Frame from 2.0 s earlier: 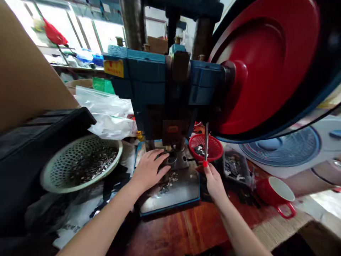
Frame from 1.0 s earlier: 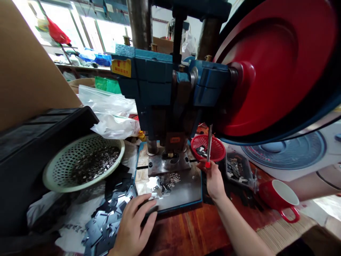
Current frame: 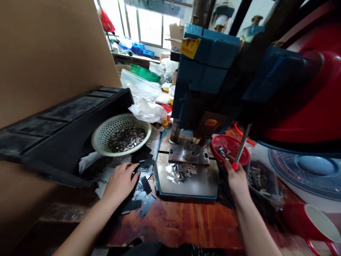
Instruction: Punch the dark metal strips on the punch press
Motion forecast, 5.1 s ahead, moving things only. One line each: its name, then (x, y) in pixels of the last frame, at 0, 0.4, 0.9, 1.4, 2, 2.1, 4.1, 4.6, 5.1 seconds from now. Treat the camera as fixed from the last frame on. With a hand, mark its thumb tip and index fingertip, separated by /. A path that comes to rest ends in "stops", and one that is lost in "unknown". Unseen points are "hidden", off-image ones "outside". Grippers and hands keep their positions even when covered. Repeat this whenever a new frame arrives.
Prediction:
dark metal strip: hidden (131, 168) (167, 166) (182, 163) (185, 168) (186, 168) (192, 146) stops
dark metal strip: hidden hidden hidden hidden hidden hidden (142, 161) (154, 177) (167, 179)
left hand: (139, 171)/(139, 164) (137, 166)/(134, 166) (162, 165)/(160, 164) (176, 161)/(175, 157) (180, 169)/(180, 161) (182, 169)/(182, 161) (143, 163)/(142, 156) (160, 176)/(161, 171) (171, 180)/(170, 175)
right hand: (225, 160)/(225, 156) (194, 177)/(191, 176) (198, 152)/(195, 153) (198, 150)/(194, 149) (195, 175)/(190, 173) (196, 176)/(192, 174) unknown

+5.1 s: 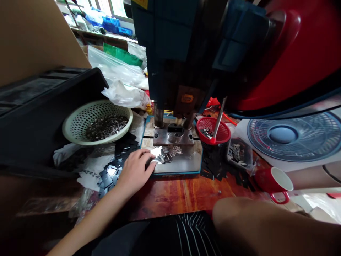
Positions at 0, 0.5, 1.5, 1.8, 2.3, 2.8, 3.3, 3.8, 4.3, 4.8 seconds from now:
dark metal strip: (150, 161) (149, 163) (162, 165) (163, 157) (166, 151) (167, 141) (170, 128) stops
left hand: (154, 162)/(154, 158) (149, 162)/(148, 166) (156, 163)/(158, 164) (161, 157)/(162, 156) (164, 153)/(166, 151) (162, 142)/(165, 140) (165, 129)/(166, 128) (171, 125)/(172, 125) stops

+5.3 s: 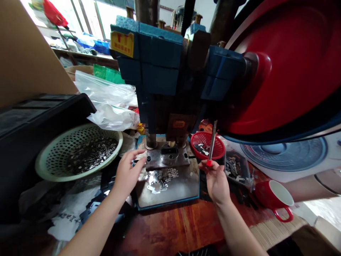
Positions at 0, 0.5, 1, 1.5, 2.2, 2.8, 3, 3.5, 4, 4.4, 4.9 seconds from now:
dark metal strip: (169, 151) (169, 151) (194, 151) hidden hidden hidden hidden hidden hidden hidden hidden
dark metal strip: (169, 151) (169, 151) (193, 151) hidden hidden hidden hidden hidden hidden hidden hidden
dark metal strip: hidden hidden (116, 201) (120, 199) (142, 190) (129, 204) (133, 206) (153, 201) (162, 181) stops
left hand: (144, 157)/(144, 151) (115, 216)/(118, 194) (120, 211)/(121, 196) (118, 203)/(118, 200) (140, 199)/(141, 177) (127, 200)/(130, 189) (129, 205)/(130, 191) (154, 206)/(155, 198) (155, 187)/(159, 176) (155, 187)/(157, 173) (156, 185)/(160, 176)
right hand: (219, 165)/(205, 164) (191, 155)/(188, 157) (197, 148)/(199, 149) (175, 183)/(172, 184) (177, 162)/(174, 163) (173, 150)/(174, 152) (164, 176)/(162, 173) (159, 202)/(157, 194) (168, 181)/(166, 174) (174, 185)/(167, 185) (172, 183)/(166, 181)

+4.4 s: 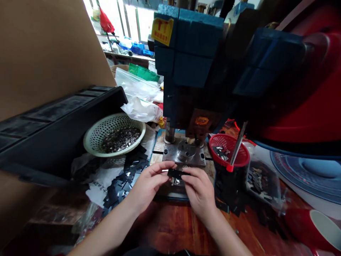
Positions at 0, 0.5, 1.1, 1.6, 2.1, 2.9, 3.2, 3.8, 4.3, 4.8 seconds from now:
dark metal strip: (176, 174) (174, 172) (185, 144) (186, 148) stops
dark metal strip: hidden hidden hidden hidden hidden (129, 181) (127, 182) (138, 181) (158, 175) (159, 171)
left hand: (170, 177)/(173, 165) (171, 176)/(175, 168) (183, 145)/(185, 142) (176, 154)/(179, 149) (132, 177)/(128, 176) (122, 180)/(125, 176) (131, 182)/(131, 180) (134, 182)/(133, 180) (164, 174)/(165, 172) (163, 168)/(160, 172)
right hand: (188, 181)/(181, 179) (186, 178)/(181, 175) (191, 146)/(190, 144) (196, 154)/(197, 148) (190, 196)/(187, 190) (191, 198)/(186, 195) (191, 202)/(186, 197) (200, 193)/(197, 185) (199, 202)/(194, 198) (196, 190)/(193, 188)

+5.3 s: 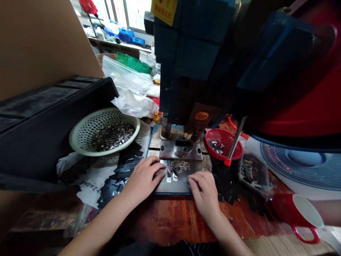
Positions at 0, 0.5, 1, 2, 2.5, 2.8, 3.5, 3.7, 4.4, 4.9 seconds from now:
dark metal strip: (183, 143) (183, 143) (183, 143) (183, 143) (183, 143) (189, 144) (202, 145) hidden hidden hidden
dark metal strip: (161, 169) (169, 160) (180, 140) (179, 140) (183, 142) (189, 143) (202, 145) hidden hidden hidden
dark metal strip: hidden hidden hidden hidden hidden hidden hidden hidden (159, 171) (166, 170)
left hand: (163, 173)/(165, 168) (163, 158)/(168, 156) (176, 141)/(176, 140) (178, 140)/(180, 139) (160, 145)/(161, 143) (148, 153)/(149, 150) (120, 177)/(122, 173) (126, 176)/(126, 173) (153, 170)/(154, 165) (159, 169)/(162, 164)
right hand: (192, 181)/(188, 179) (186, 141)/(185, 143) (186, 148)/(185, 140) (183, 148)/(183, 143) (230, 162)/(215, 159) (229, 164)/(210, 162) (206, 144)/(206, 147) (224, 150)/(225, 148) (188, 169)/(186, 168) (189, 145)/(186, 145)

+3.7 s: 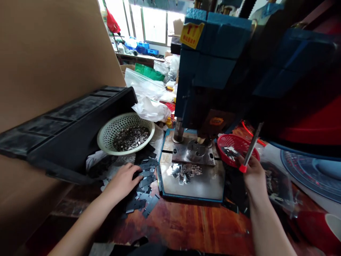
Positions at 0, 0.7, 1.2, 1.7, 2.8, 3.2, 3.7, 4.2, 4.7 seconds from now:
dark metal strip: hidden (173, 172) (180, 172) (183, 168) (188, 168) (187, 170) (189, 173) (239, 188) hidden
left hand: (142, 175)/(142, 172) (168, 171)/(168, 166) (174, 170)/(175, 165) (176, 167)/(178, 161) (184, 170)/(184, 162) (179, 164)/(179, 160) (182, 170)/(181, 161) (160, 164)/(160, 159) (149, 170)/(149, 162)
right hand: (239, 156)/(239, 154) (201, 173)/(198, 172) (202, 148)/(199, 148) (203, 151)/(198, 151) (195, 168)/(193, 162) (195, 170)/(192, 164) (194, 174)/(191, 167) (250, 198)/(248, 193) (222, 196)/(223, 187)

